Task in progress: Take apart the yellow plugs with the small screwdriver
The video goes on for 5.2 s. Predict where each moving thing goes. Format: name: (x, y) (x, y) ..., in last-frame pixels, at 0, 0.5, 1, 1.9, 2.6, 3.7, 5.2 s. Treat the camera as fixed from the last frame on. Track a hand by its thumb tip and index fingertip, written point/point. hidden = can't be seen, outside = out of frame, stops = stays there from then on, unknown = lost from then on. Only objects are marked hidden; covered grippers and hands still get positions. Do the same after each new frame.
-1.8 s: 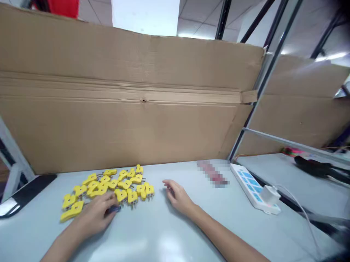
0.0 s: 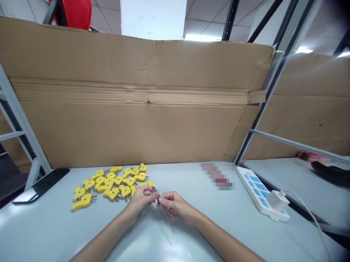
small screwdriver with red and purple handle: (162, 207) (170, 189) (175, 187) (173, 185) (172, 186) (170, 192) (163, 190)
yellow plug: (151, 185) (152, 188) (155, 195) (159, 197) (156, 200) (158, 207) (159, 205)
left hand: (161, 192)/(156, 195) (150, 197)/(153, 189) (141, 193)/(142, 194) (155, 203)/(158, 193) (154, 204)/(152, 205) (156, 210)/(154, 214) (158, 209)/(155, 209)
right hand: (158, 199)/(159, 208) (169, 182)/(171, 183) (178, 174)/(178, 179) (176, 175)/(177, 181) (176, 177)/(176, 183) (168, 187)/(170, 192) (164, 185)/(162, 182)

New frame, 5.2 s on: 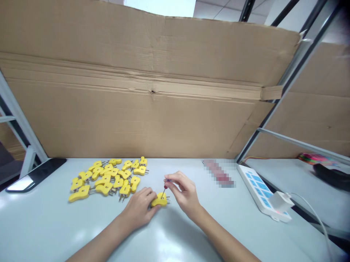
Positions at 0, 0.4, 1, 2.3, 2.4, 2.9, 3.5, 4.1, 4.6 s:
small screwdriver with red and purple handle: (166, 186) (167, 187) (167, 186) (168, 184) (169, 185) (169, 184) (171, 181) (178, 189) (175, 181)
yellow plug: (160, 200) (160, 200) (160, 199) (160, 199) (159, 199) (159, 199) (159, 200) (156, 189) (152, 191)
left hand: (158, 204)/(155, 204) (158, 203)/(155, 204) (158, 204)/(155, 205) (158, 205)/(155, 204) (158, 205)/(155, 205) (158, 204)/(155, 204) (158, 204)/(155, 204) (149, 194)/(154, 193) (149, 195)/(149, 198)
right hand: (167, 182)/(165, 179) (168, 183)/(166, 179) (167, 183)/(167, 177) (173, 181)/(169, 173) (170, 183)/(170, 176) (171, 183)/(168, 174) (176, 177)/(174, 166) (177, 179)/(175, 172) (175, 173)/(180, 170)

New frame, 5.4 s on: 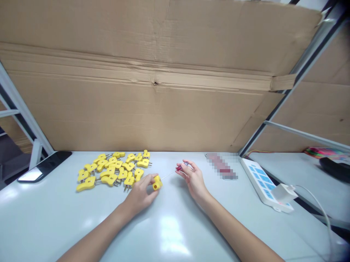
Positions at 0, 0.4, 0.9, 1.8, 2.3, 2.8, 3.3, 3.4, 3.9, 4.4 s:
small screwdriver with red and purple handle: (178, 170) (177, 169) (175, 171) (172, 177) (173, 177) (174, 176) (173, 176) (173, 177) (176, 170) (176, 170)
yellow plug: (157, 183) (157, 183) (156, 183) (151, 178) (150, 178) (150, 178) (150, 178) (150, 178) (153, 181) (149, 172)
left hand: (156, 187)/(155, 185) (156, 187)/(156, 184) (155, 187)/(157, 181) (143, 182)/(152, 181) (144, 182)/(151, 180) (145, 182)/(151, 179) (143, 181)/(151, 180) (143, 182)/(151, 180) (146, 183)/(155, 185) (150, 172)/(149, 169)
right hand: (181, 162)/(184, 161) (181, 163)/(183, 161) (182, 162)/(183, 160) (174, 172)/(176, 177) (175, 171)/(176, 172) (176, 169)/(177, 175) (176, 173)/(176, 172) (176, 171)/(175, 173) (177, 169)/(179, 171) (180, 165)/(180, 172)

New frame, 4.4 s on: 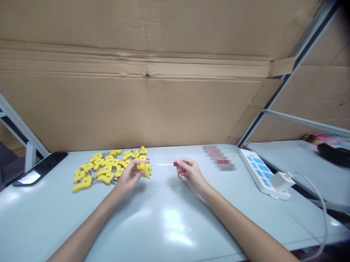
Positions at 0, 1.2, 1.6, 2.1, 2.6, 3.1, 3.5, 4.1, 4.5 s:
small screwdriver with red and purple handle: (172, 164) (168, 171) (172, 170) (172, 170) (172, 170) (175, 160) (173, 166) (172, 167) (173, 170)
yellow plug: (145, 169) (156, 180) (157, 179) (158, 182) (157, 183) (154, 178) (154, 179) (155, 180) (160, 187)
left hand: (145, 169)/(145, 166) (158, 179)/(152, 179) (158, 181)/(152, 180) (158, 187)/(157, 183) (156, 187)/(154, 184) (153, 181)/(153, 179) (154, 182)/(153, 180) (154, 182)/(153, 181) (160, 189)/(158, 189)
right hand: (176, 160)/(176, 166) (163, 179)/(163, 175) (157, 186)/(158, 181) (160, 189)/(158, 182) (179, 172)/(176, 170) (181, 157)/(180, 158) (178, 158)/(178, 163) (174, 163)/(175, 161) (176, 163)/(178, 160)

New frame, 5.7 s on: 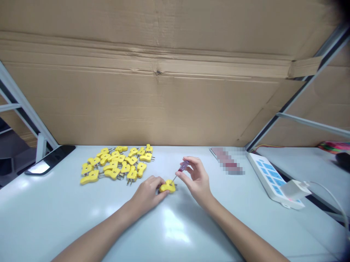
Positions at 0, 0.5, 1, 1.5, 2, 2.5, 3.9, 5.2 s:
right hand: (178, 171)/(183, 160) (180, 171)/(182, 159) (177, 175)/(180, 161) (175, 174)/(176, 163) (175, 173)/(177, 164) (175, 175)/(181, 168) (178, 172)/(180, 165) (174, 174)/(177, 164)

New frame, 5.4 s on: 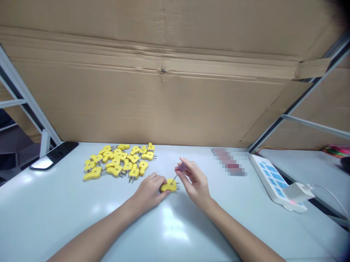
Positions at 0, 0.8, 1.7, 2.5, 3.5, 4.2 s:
small screwdriver with red and purple handle: (179, 172) (180, 167) (175, 171) (175, 172) (186, 165) (182, 171)
yellow plug: (169, 186) (157, 172) (151, 168) (152, 169) (160, 177) (166, 182)
left hand: (168, 190)/(165, 190) (157, 174)/(159, 172) (154, 163)/(152, 169) (155, 164)/(150, 172) (164, 178)/(159, 176) (163, 178)/(164, 180)
right hand: (180, 172)/(180, 159) (184, 161)/(185, 156) (178, 168)/(178, 166) (179, 164)/(178, 169) (190, 161)/(191, 161) (187, 167)/(185, 165)

